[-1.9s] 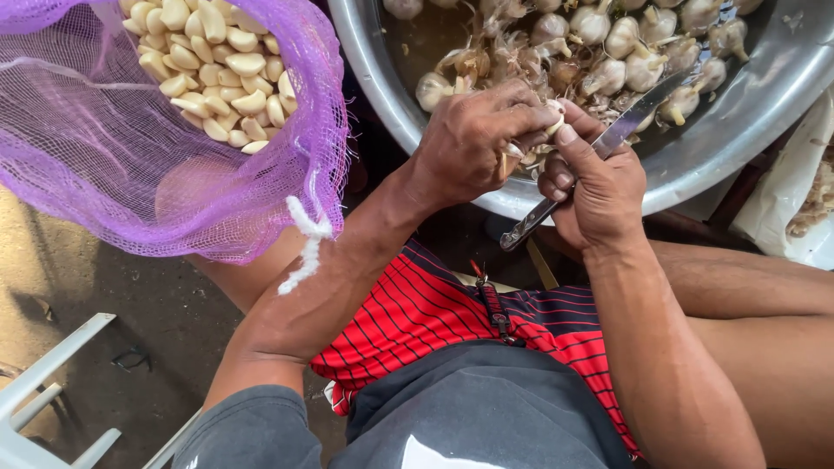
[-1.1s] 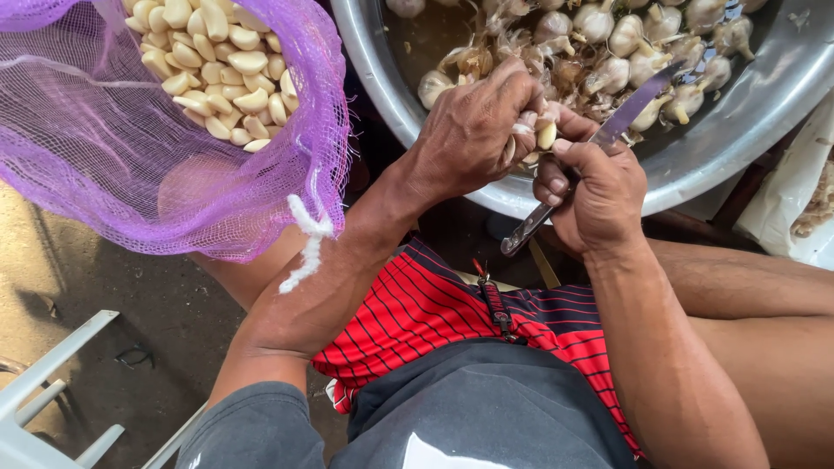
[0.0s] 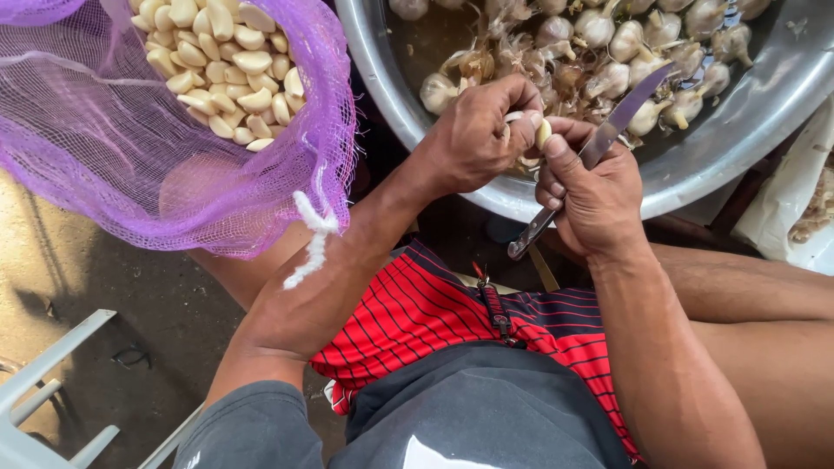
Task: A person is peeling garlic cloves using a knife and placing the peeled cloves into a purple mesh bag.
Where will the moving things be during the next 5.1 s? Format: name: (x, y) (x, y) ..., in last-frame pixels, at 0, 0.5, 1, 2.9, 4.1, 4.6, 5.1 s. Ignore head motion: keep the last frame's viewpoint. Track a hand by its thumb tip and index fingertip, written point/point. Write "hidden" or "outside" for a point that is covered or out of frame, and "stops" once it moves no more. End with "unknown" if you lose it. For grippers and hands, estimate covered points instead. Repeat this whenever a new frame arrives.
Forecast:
steel knife: (594, 151) (595, 151) (609, 147) (672, 140) (591, 128) (597, 128) (589, 129)
slim pale garlic clove: (542, 133) (547, 133) (561, 129) (585, 103) hidden hidden hidden
left hand: (536, 117)/(532, 122) (542, 123)/(537, 121) (528, 114)/(524, 118) (514, 101)/(522, 95) (537, 92)/(544, 68) (542, 105)/(565, 75) (530, 97)/(537, 100)
right hand: (548, 138)/(545, 128) (552, 138)/(547, 119) (570, 137)/(572, 118) (593, 100)/(596, 95) (540, 115)/(540, 90) (552, 119)/(555, 111) (533, 123)/(541, 99)

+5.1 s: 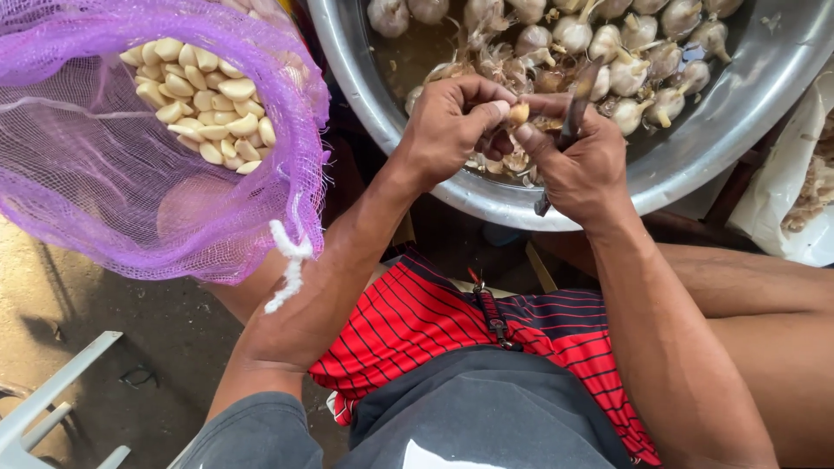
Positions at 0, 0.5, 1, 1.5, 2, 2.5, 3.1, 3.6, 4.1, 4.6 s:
steel knife: (568, 133) (577, 128) (573, 132) (574, 136) (583, 133) (584, 133) (575, 135) (590, 132) stops
tan garlic clove: (517, 113) (533, 104) (529, 103) (525, 116) (515, 121) (532, 114) (524, 116) (545, 106) (532, 114) (536, 115)
left hand: (509, 105)/(515, 108) (528, 118)/(526, 95) (512, 113)/(506, 118) (511, 120)/(518, 112) (515, 134)/(489, 122) (509, 114)/(518, 99) (505, 119)/(505, 117) (535, 123)/(529, 104) (504, 109)/(498, 114) (534, 131)/(534, 93)
right hand: (514, 129)/(520, 106) (536, 116)/(527, 93) (532, 113)/(522, 92) (529, 122)/(525, 105) (533, 118)/(524, 117) (543, 116)/(537, 97) (529, 121)/(536, 114) (546, 110)/(554, 100) (536, 119)/(542, 105) (541, 120)/(554, 120)

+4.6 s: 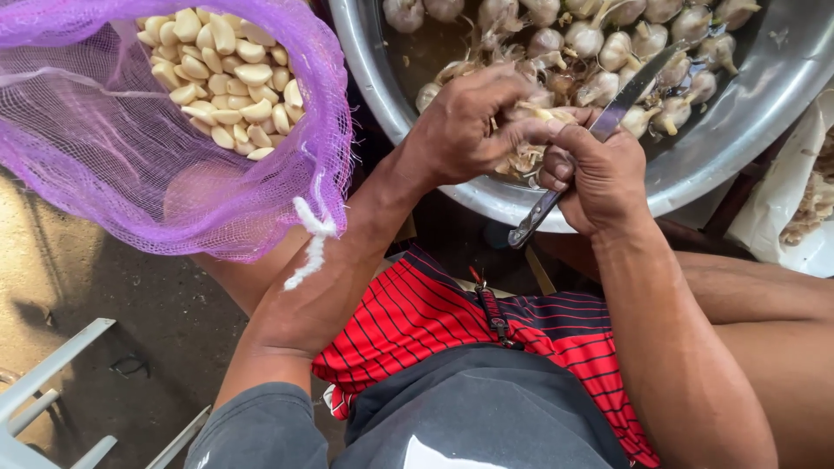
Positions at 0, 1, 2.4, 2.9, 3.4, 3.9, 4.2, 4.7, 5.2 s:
steel knife: (594, 138) (603, 135) hidden (600, 132) (577, 123) (589, 127) (571, 130) (565, 142) (612, 126)
white garlic bulb: (429, 96) (429, 96) hidden (543, 101) (538, 115) (551, 112) (550, 115) (537, 98) (461, 63)
left hand: (545, 132)/(546, 94) (540, 125)/(547, 117) (461, 97)/(458, 90) (543, 129)/(551, 90) (546, 140)/(552, 85) (542, 134)/(562, 82) (557, 107)/(571, 108) (536, 69)/(552, 88) (464, 41)/(486, 38)
right hand: (551, 123)/(564, 123) (544, 126)/(551, 112) unknown

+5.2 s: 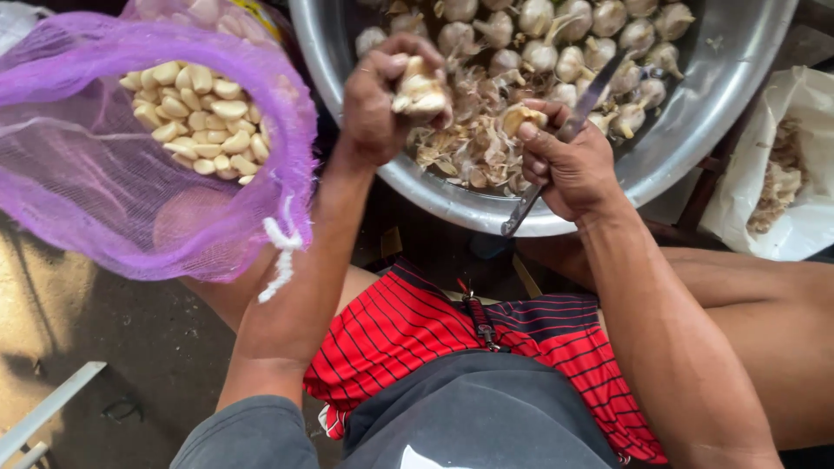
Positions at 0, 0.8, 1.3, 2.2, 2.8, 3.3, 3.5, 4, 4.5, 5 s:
steel knife: (563, 137) (515, 145) (515, 146) (512, 151) (532, 179) (547, 166) (551, 141) (555, 133) (561, 138) (565, 140)
white garlic bulb: (420, 91) hidden hidden hidden hidden (462, 138) (455, 130) (467, 149) hidden hidden
yellowish garlic clove: (523, 121) (491, 98) (483, 99) (489, 114) (487, 123) (507, 137) (505, 126) (514, 127) stops
left hand: (416, 72)/(435, 68) (490, 110)/(492, 79) (489, 105)/(491, 87) (502, 129)/(497, 95) (508, 129)/(507, 125) (498, 148)/(502, 113) (500, 139)/(497, 114) (480, 114)/(498, 88) (494, 126)/(507, 107) (500, 127)/(496, 123)
right hand: (521, 130)/(527, 110) (505, 136)/(512, 90) (502, 130)/(495, 99) (511, 115)/(506, 116) (516, 126)/(521, 138) (520, 120)/(519, 114) (501, 140)/(509, 126) (523, 133)/(521, 114) (526, 127)/(529, 112) (516, 129)/(528, 119)

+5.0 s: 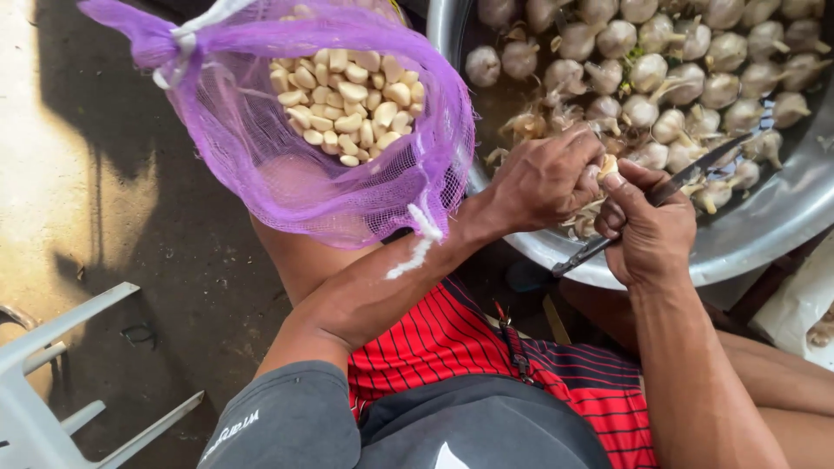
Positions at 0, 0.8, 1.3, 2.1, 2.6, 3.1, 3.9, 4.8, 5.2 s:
steel knife: (654, 198) (643, 197) outside (647, 187) (655, 197) (623, 200) (636, 193) stops
plump garlic clove: hidden hidden hidden (597, 161) (601, 188) (584, 187) (591, 178) (594, 174) (599, 169)
left hand: (597, 169)/(593, 165) (598, 168)/(613, 140) (536, 181)/(566, 159) (601, 175)/(609, 149) (591, 183)/(587, 186) (582, 153)/(587, 156) (594, 168)/(587, 169) (585, 163)/(576, 165) (597, 176)/(591, 169)
right hand: (606, 175)/(620, 168) (604, 178)/(614, 159) outside (605, 164)/(619, 167) (615, 173)/(615, 187) (598, 177)/(599, 188) (597, 172)/(608, 187) (597, 174)/(609, 191) (603, 176)/(617, 199)

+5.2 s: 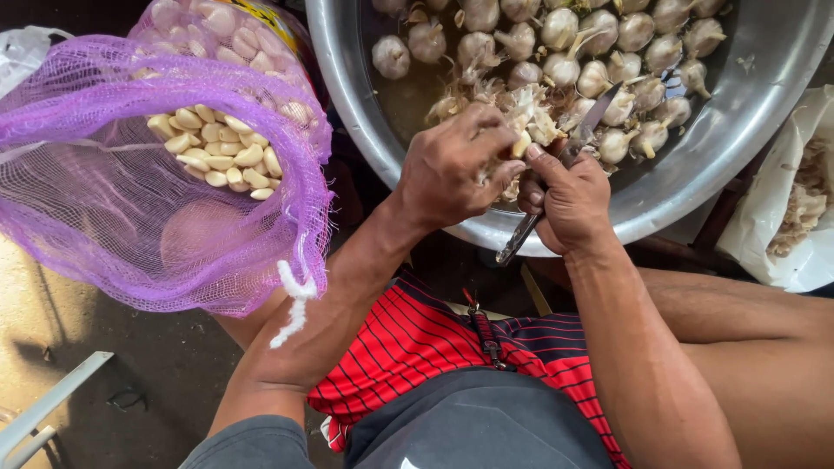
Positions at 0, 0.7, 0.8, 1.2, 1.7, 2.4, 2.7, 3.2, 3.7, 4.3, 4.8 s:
steel knife: (563, 163) (566, 167) (565, 166) (562, 168) (558, 169) (599, 156) outside (569, 1) (546, 129) (526, 145) (578, 125)
white garlic bulb: hidden (480, 159) (460, 139) hidden hidden hidden (453, 153) (448, 74) (500, 110) (481, 120) (467, 128)
plump garlic clove: (520, 143) (519, 144) (517, 147) (524, 138) (521, 137) (556, 130) outside hidden hidden hidden hidden
garlic clove with loose skin: hidden hidden hidden hidden hidden hidden hidden hidden hidden (507, 135) (529, 100)
left hand: (516, 153)/(509, 146) (492, 139)/(496, 134) (475, 124)/(481, 117) (516, 147)/(512, 139) (506, 133)/(506, 116) (466, 99)/(461, 93) (460, 101)/(464, 137) (462, 74)/(453, 52) (503, 122)/(502, 84) (487, 100)/(495, 106) (506, 116)/(509, 83)
right hand: (529, 148)/(547, 169) (518, 147)/(538, 158) (521, 152)/(539, 158) (524, 156)/(537, 152) (525, 153)/(525, 143) (566, 135)/(562, 122) outside (511, 61)/(523, 20) (497, 136)/(513, 86) (498, 151)/(488, 124) (518, 116)/(535, 91)

